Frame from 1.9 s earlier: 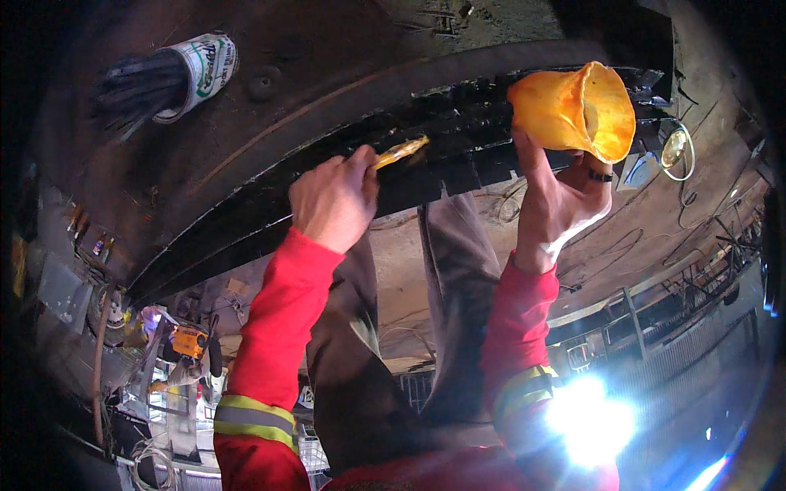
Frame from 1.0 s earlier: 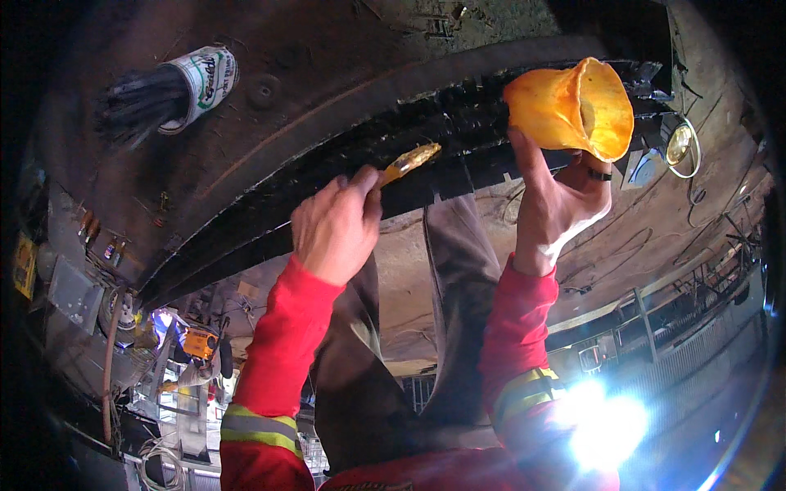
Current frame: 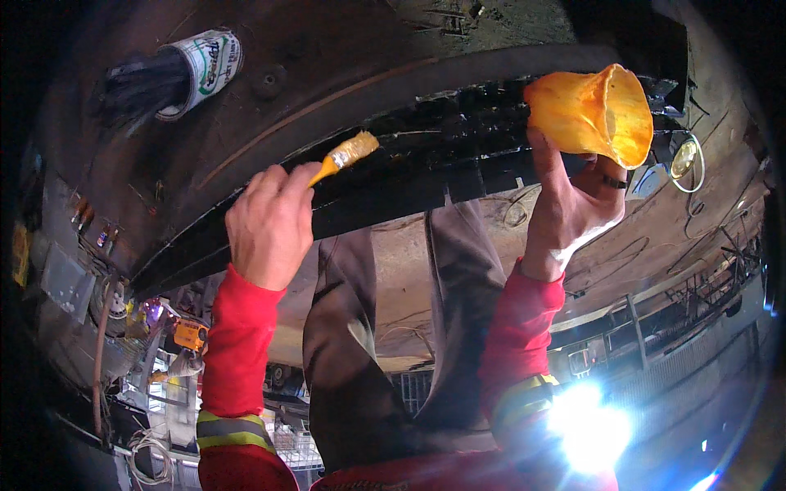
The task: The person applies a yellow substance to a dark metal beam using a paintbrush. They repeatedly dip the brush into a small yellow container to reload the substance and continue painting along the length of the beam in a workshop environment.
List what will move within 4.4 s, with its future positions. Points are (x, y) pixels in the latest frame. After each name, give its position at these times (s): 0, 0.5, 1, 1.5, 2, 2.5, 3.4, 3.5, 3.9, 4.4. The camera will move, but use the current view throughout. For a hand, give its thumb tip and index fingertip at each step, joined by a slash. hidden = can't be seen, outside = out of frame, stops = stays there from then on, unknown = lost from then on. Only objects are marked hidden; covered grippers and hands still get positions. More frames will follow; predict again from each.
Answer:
yellow-handled paintbrush: (332, 164) (370, 164) (339, 190) (357, 175) (328, 205) (309, 216) (373, 194) (371, 190) (390, 167) (368, 166)
small yellow container: (591, 115) (580, 108) (564, 103) (554, 96) (552, 102) (555, 98) (570, 97) (566, 94) (564, 95) (557, 92)
left hand: (306, 192)/(317, 170) (344, 176)/(350, 163) (309, 206)/(316, 190) (331, 193)/(337, 179) (316, 224)/(311, 218) (289, 234)/(288, 225) (351, 214)/(349, 204) (352, 209)/(350, 199) (371, 183)/(368, 169) (347, 184)/(344, 177)
right hand: (534, 131)/(587, 110) (518, 126)/(572, 104) (508, 125)/(560, 100) (499, 122)/(548, 95) (498, 120)/(548, 96) (501, 119)/(550, 94) (513, 115)/(564, 91) (511, 119)/(560, 92) (510, 116)/(560, 91) (503, 116)/(551, 90)

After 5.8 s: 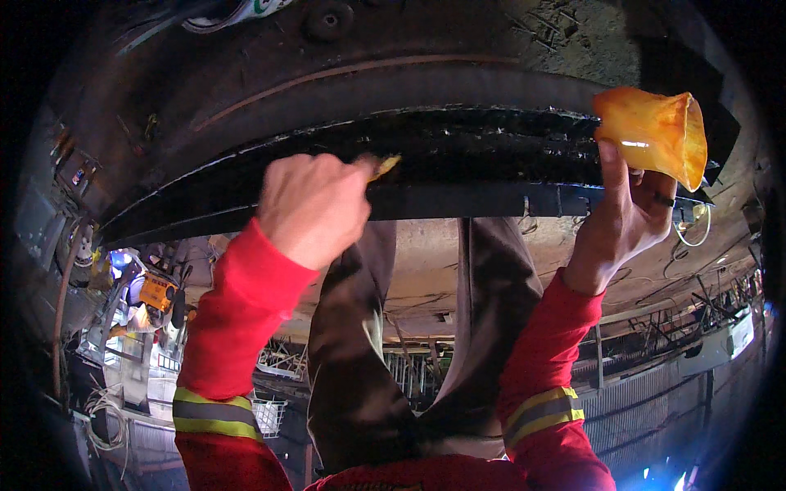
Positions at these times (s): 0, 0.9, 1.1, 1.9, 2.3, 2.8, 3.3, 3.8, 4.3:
yellow-handled paintbrush: (373, 173) (333, 211) (327, 172) (340, 182) (328, 185) (367, 193) (313, 209) (324, 225) (470, 210)
small yellow container: (652, 135) (648, 133) (644, 131) (646, 132) (640, 128) (634, 126) (640, 128) (635, 128) (671, 178)
left hand: (358, 192)/(358, 171) (306, 235)/(305, 223) (288, 188)/(290, 182) (316, 190)/(316, 186) (311, 193)/(307, 190) (350, 205)/(345, 200) (296, 233)/(299, 213) (326, 255)/(316, 243) (464, 244)/(456, 226)
right hand: (603, 138)/(643, 128) (598, 138)/(644, 130) (592, 136)/(640, 126) (594, 137)/(640, 127) (594, 136)/(632, 121) (580, 134)/(628, 122) (595, 137)/(637, 125) (589, 141)/(629, 122) (620, 189)/(664, 175)

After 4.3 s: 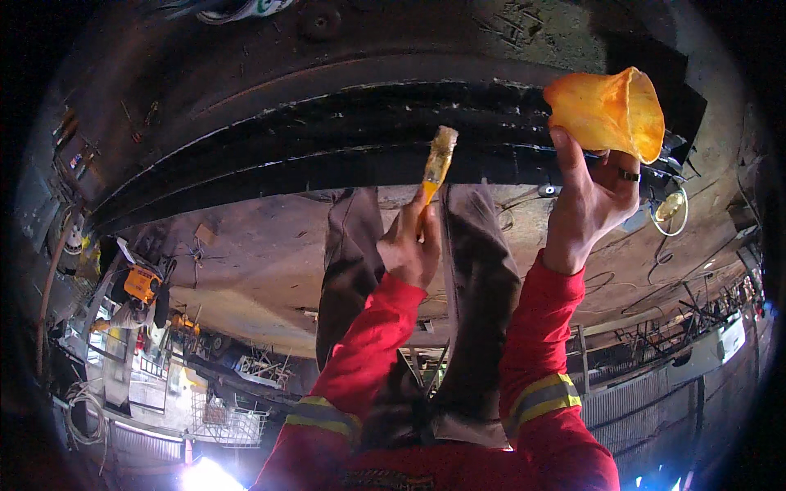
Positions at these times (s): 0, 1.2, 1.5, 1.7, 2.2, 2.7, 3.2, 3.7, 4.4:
yellow-handled paintbrush: (432, 179) (450, 173) (467, 185) (441, 175) (444, 182) (482, 199) (453, 184) (408, 185) (278, 163)
small yellow container: (605, 113) (668, 189) (672, 189) (669, 184) (672, 181) (682, 199) (675, 193) (653, 176) (465, 156)
left hand: (427, 212)/(419, 194) (446, 209)/(448, 199) (465, 216)/(467, 206) (441, 207)/(439, 199) (454, 211)/(450, 203) (478, 226)/(480, 217) (454, 215)/(452, 209) (414, 217)/(410, 212) (260, 178)/(264, 159)
right hand: (557, 129)/(599, 112) (619, 196)/(662, 187) (626, 195)/(667, 187) (620, 192)/(665, 182) (622, 192)/(669, 178) (633, 207)/(677, 194) (620, 205)/(671, 191) (588, 195)/(649, 169) (433, 197)/(477, 153)

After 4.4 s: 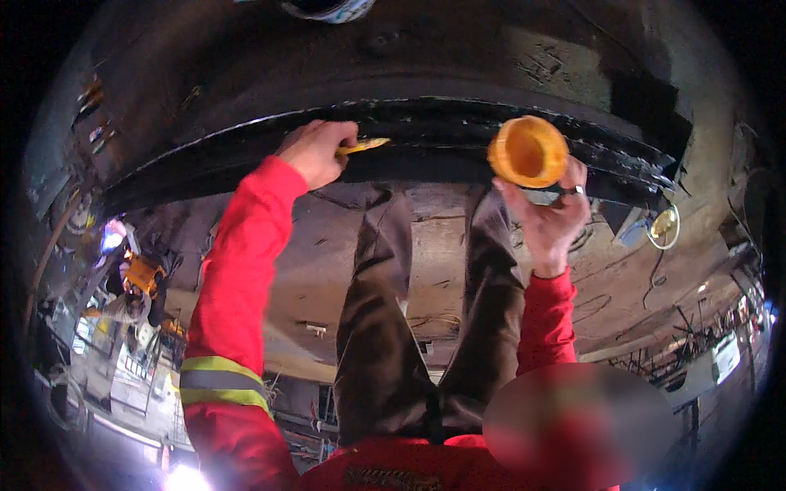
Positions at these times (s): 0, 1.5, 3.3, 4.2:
yellow-handled paintbrush: (356, 147) (362, 178) (341, 137) (361, 147)
small yellow container: (528, 152) (450, 147) (549, 94) (549, 100)
left hand: (338, 157)/(343, 141) (317, 194)/(324, 186) (320, 150)/(322, 142) (336, 154)/(340, 146)
right hand: (502, 181)/(537, 150) (462, 176)/(486, 127) (503, 116)/(545, 95) (511, 121)/(548, 99)

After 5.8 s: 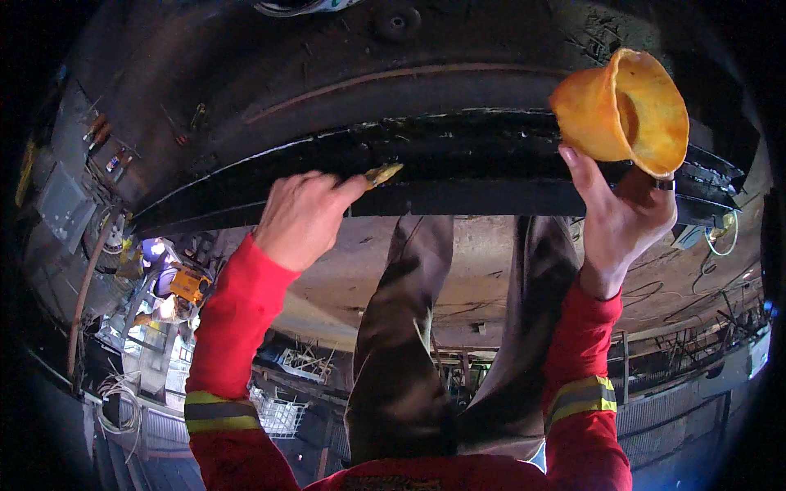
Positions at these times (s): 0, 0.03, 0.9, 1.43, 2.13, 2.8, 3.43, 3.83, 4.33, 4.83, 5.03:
yellow-handled paintbrush: (368, 180) (370, 178) (356, 178) (358, 214) (378, 178) (358, 173) (335, 194) (193, 311) (235, 475) (317, 396) (318, 325)
small yellow container: (620, 113) (620, 112) (611, 95) (612, 91) (619, 93) (636, 102) (588, 91) (452, 225) (370, 331) (366, 341) (353, 287)
left hand: (337, 201)/(353, 186) (337, 197)/(353, 182) (320, 207)/(343, 183) (341, 254)/(348, 233) (354, 195)/(366, 175) (320, 197)/(330, 181) (315, 221)/(319, 202) (178, 357)/(161, 343) (199, 459)/(200, 469) (301, 397)/(302, 393) (300, 326)/(301, 323)
right hand: (567, 148)/(617, 115) (567, 148)/(617, 115) (559, 134)/(609, 95) (559, 132)/(608, 92) (568, 134)/(614, 96) (586, 136)/(633, 107) (537, 142)/(587, 98) (451, 258)/(505, 204) (394, 340)/(400, 347) (383, 343)/(383, 345) (373, 293)/(372, 290)

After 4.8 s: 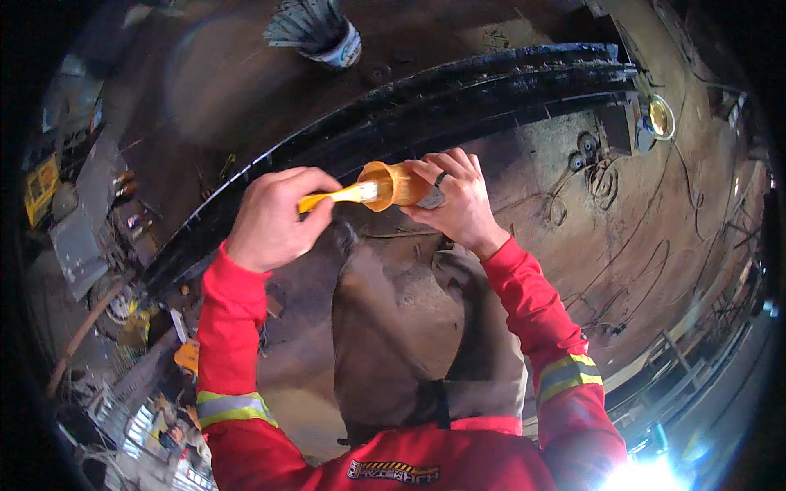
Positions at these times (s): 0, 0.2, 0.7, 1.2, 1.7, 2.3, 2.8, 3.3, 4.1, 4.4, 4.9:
yellow-handled paintbrush: (350, 194) (349, 190) (342, 184) (335, 183) (274, 170) (293, 177) (321, 183) (271, 175) (328, 178) (276, 175) (250, 174)
small yellow container: (394, 185) (377, 186) (371, 173) (382, 168) (378, 163) (356, 169) (370, 166) (382, 155) (377, 156) (411, 145) (375, 143)
left hand: (332, 198)/(335, 188) (332, 197)/(334, 189) (328, 195)/(327, 185) (325, 199)/(320, 192) (270, 204)/(261, 194) (285, 202)/(277, 194) (313, 200)/(307, 193) (266, 207)/(256, 201) (314, 200)/(310, 191) (268, 207)/(262, 199) (246, 203)/(236, 194)
right hand: (411, 205)/(409, 164) (395, 202)/(393, 169) (380, 187)/(385, 165) (383, 183)/(395, 165) (380, 181)/(394, 162) (359, 189)/(371, 166) (364, 189)/(385, 161) (373, 177)/(393, 153) (369, 178)/(390, 154) (395, 163)/(419, 144) (370, 163)/(393, 141)

